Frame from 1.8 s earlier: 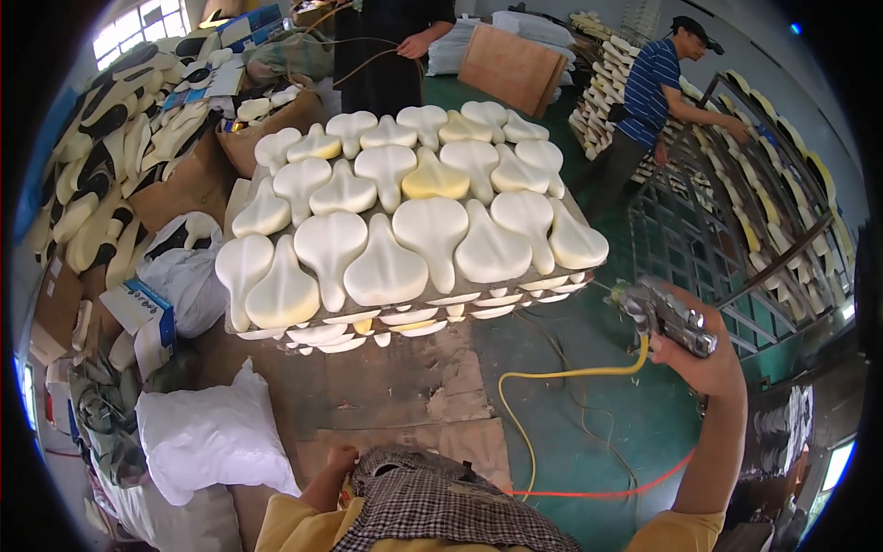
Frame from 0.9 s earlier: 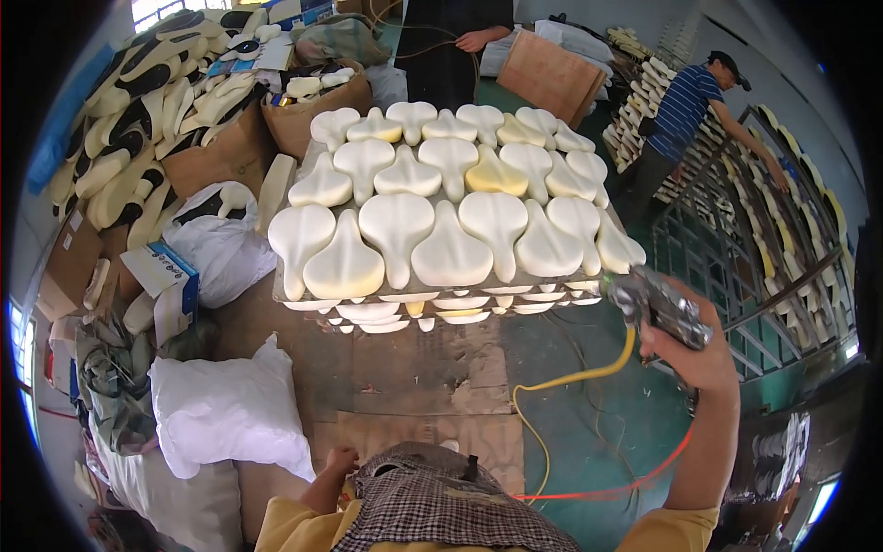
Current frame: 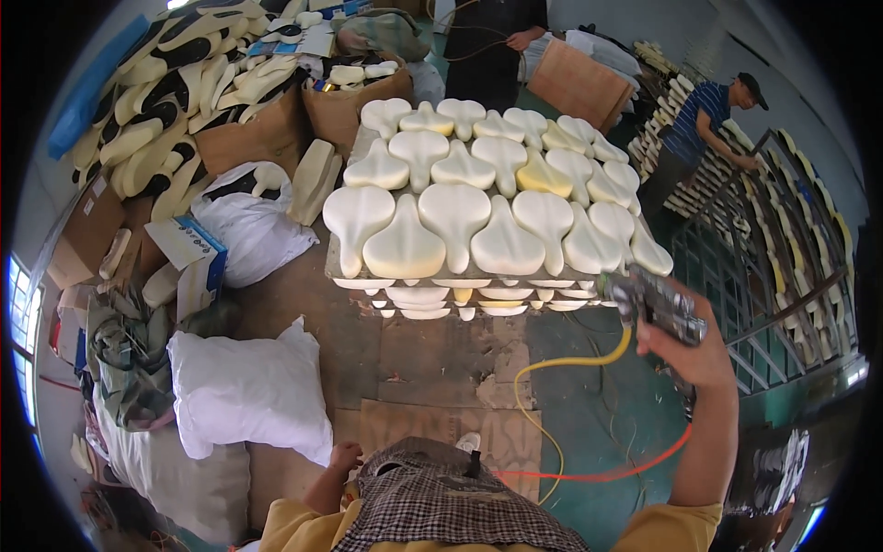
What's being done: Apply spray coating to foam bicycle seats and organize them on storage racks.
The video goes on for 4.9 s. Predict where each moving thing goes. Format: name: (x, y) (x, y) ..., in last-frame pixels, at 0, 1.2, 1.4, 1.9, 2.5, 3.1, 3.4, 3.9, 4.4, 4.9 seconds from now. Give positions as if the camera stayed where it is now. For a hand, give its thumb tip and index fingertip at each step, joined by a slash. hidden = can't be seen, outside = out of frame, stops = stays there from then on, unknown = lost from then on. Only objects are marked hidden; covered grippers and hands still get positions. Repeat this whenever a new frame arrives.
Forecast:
metal spray gun with hoses: (654, 304) (550, 298) (519, 269) (498, 230) (531, 257) (640, 372) (651, 447) (624, 445) (618, 443) (618, 454)
left hand: (359, 447)/(361, 448) (334, 468)/(338, 468) (335, 465)/(338, 465) (333, 468)/(337, 468) (345, 455)/(347, 454) (420, 390)/(419, 393) (471, 362)/(470, 367) (477, 371)/(476, 374) (431, 380)/(429, 380) (499, 317)/(495, 320)
right hand: (643, 331)/(637, 280) (536, 329)/(533, 270) (503, 308)/(499, 254) (473, 280)/(476, 223) (523, 292)/(515, 233) (633, 386)/(634, 362) (642, 453)/(651, 439) (618, 454)/(626, 440) (611, 452)/(621, 436) (611, 462)/(619, 450)

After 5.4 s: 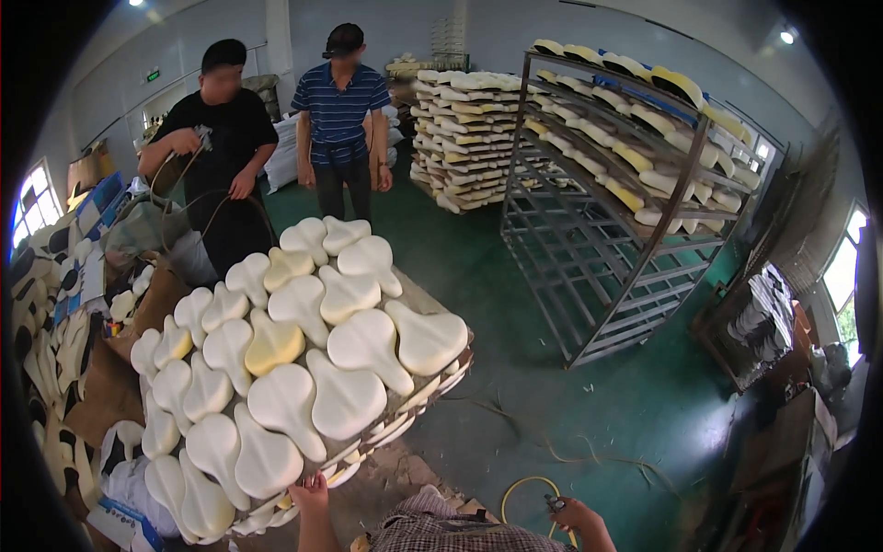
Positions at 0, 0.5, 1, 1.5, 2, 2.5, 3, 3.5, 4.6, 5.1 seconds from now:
metal spray gun with hoses: (556, 505) (547, 429) (547, 416) (583, 439) (642, 483) (630, 493) (621, 418) (610, 364) (496, 247) (467, 282)
board of foam seats, one yellow: (283, 370) (303, 333) (308, 315) (328, 286) (454, 239) (532, 223) (520, 207) stops
left hand: (283, 478)/(298, 473) (307, 385)/(320, 383) (324, 346)/(334, 344) (323, 395)/(330, 390) (460, 317)/(466, 320) (527, 288)/(534, 289) (536, 367)/(534, 370) (391, 494)/(393, 495) (373, 517)/(376, 518) (377, 530)/(377, 530)
right hand: (551, 517)/(552, 505) (548, 444)/(544, 431) (554, 432)/(549, 419) (584, 451)/(581, 445) (640, 489)/(641, 485) (627, 499)/(628, 497) (620, 424)/(618, 410) (608, 385)/(597, 353) (497, 268)/(484, 242) (471, 300)/(447, 270)

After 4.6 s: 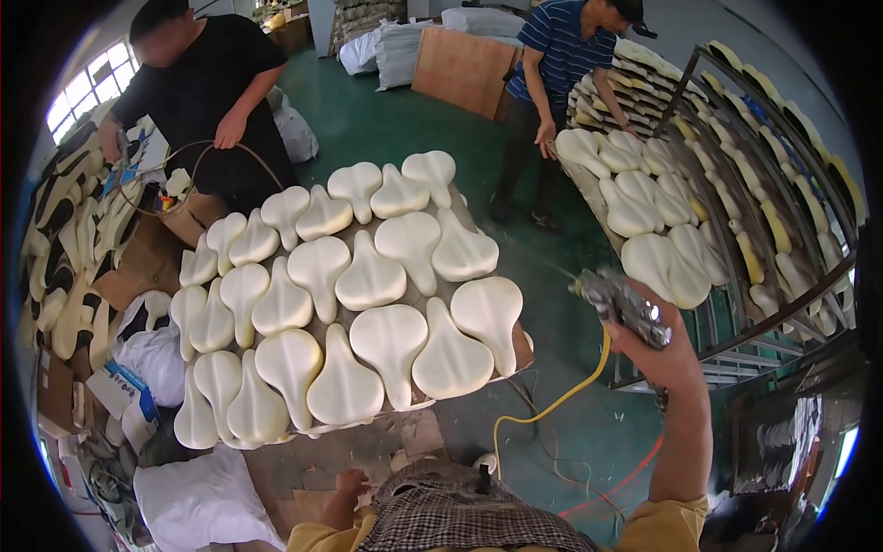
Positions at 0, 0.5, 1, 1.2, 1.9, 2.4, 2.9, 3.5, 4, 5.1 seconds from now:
metal spray gun with hoses: (625, 305) (574, 352) (573, 336) (593, 393) (661, 480) (620, 496) (567, 537) (457, 432) (490, 513) (353, 474)
left hand: (362, 472)/(365, 473) (360, 483)/(361, 481) (353, 486)/(355, 486) (352, 491)/(354, 490) (369, 520)/(370, 520) (358, 521)/(359, 521) (353, 542)/(351, 540) (334, 542)/(333, 536) (329, 522)/(332, 523) (316, 524)/(320, 524)
right hand: (615, 335)/(614, 289) (569, 376)/(558, 324) (558, 370)/(557, 311) (586, 416)/(582, 363) (651, 500)/(657, 460) (605, 524)/(610, 480) outside/(557, 517) (442, 465)/(442, 404) (473, 540)/(472, 489) (343, 492)/(335, 432)

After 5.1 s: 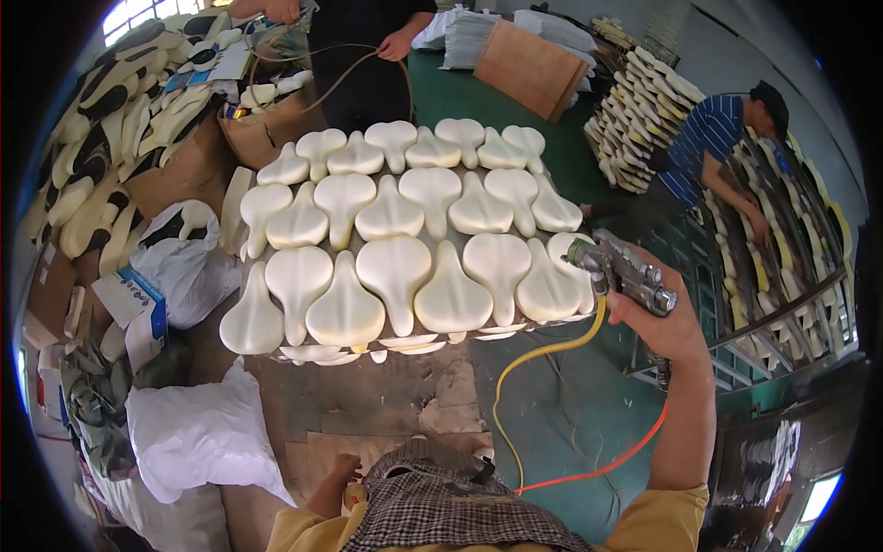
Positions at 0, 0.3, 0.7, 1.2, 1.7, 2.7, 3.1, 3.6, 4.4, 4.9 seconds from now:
metal spray gun with hoses: (625, 273) (605, 265) (621, 338) (656, 413) (613, 444) (447, 481) (384, 486) (343, 441) (245, 449) (325, 482)
left hand: (357, 458)/(358, 459) (350, 465)/(350, 466) (360, 466)/(360, 467) (373, 494)/(372, 495) (349, 506)/(347, 508) (297, 505)/(301, 505) (292, 511)/(296, 511) (291, 516)/(295, 514) (295, 520)/(299, 520) (301, 504)/(304, 503)
right hand: (612, 292)/(609, 245) (597, 290)/(593, 245) (614, 364)/(609, 318) (644, 437)/(647, 393) (598, 470)/(603, 421) (431, 501)/(426, 445) (372, 506)/(367, 450) (336, 474)/(331, 412) (247, 485)/(243, 426) (330, 508)/(304, 451)

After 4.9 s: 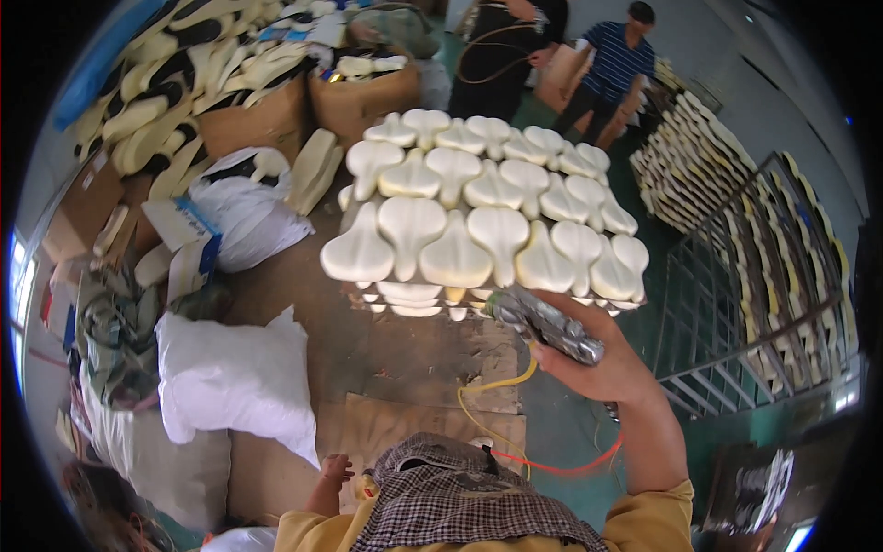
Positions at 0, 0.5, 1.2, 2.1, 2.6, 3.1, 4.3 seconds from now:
metal spray gun with hoses: (546, 324) (684, 419) (710, 424) (680, 418) (679, 408) (678, 406) (686, 400)
board of cream foam seats: (486, 207) (486, 207) (501, 219) (516, 212) (526, 211) (534, 211) (561, 211)
left hand: (346, 456)/(346, 457) (458, 361)/(456, 359) (472, 307)/(484, 310) (485, 291)/(493, 293) (486, 292)/(493, 290) (497, 284)/(504, 283) (496, 275)/(503, 277)
right hand: (538, 356)/(533, 297) (676, 429)/(682, 408) (705, 432)/(712, 416) (675, 424)/(678, 417) (675, 414)/(678, 408) (675, 411)/(677, 407) (683, 406)/(687, 400)

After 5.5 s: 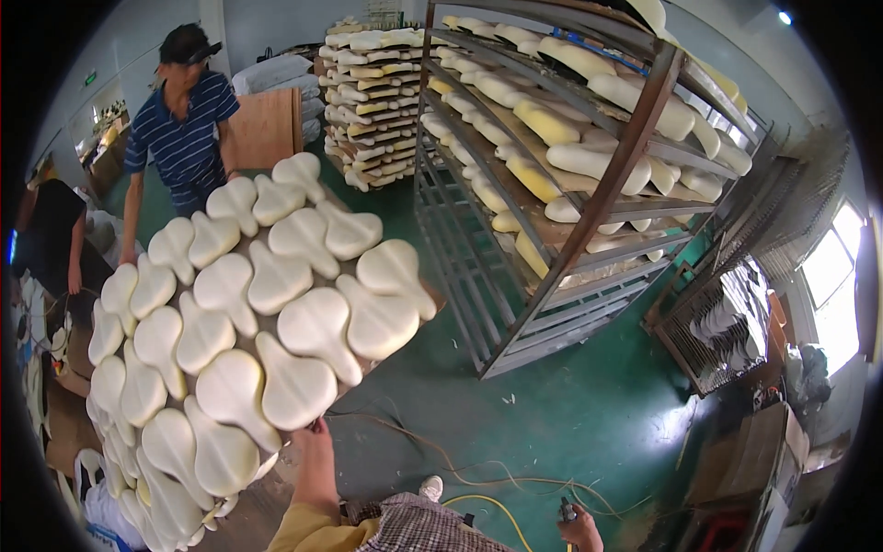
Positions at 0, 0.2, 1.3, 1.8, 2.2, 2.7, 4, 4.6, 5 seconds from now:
metal spray gun with hoses: (567, 511) (582, 526) (434, 458) (269, 421) (251, 397) (255, 416) (359, 532) (187, 451) (199, 481)
board of cream foam seats: (241, 315) (309, 291) (297, 266) stops
left hand: (291, 417)/(298, 412) (341, 393)/(350, 386) (301, 513)/(304, 512) outside (301, 548)/(303, 546) outside outside outside outside
right hand: (558, 522)/(566, 507) (577, 533)/(582, 515) (441, 483)/(420, 442) (269, 439)/(262, 397) (253, 418)/(243, 373) (256, 436)/(246, 392) outside/(344, 511) (196, 476)/(181, 434) (205, 501)/(189, 460)

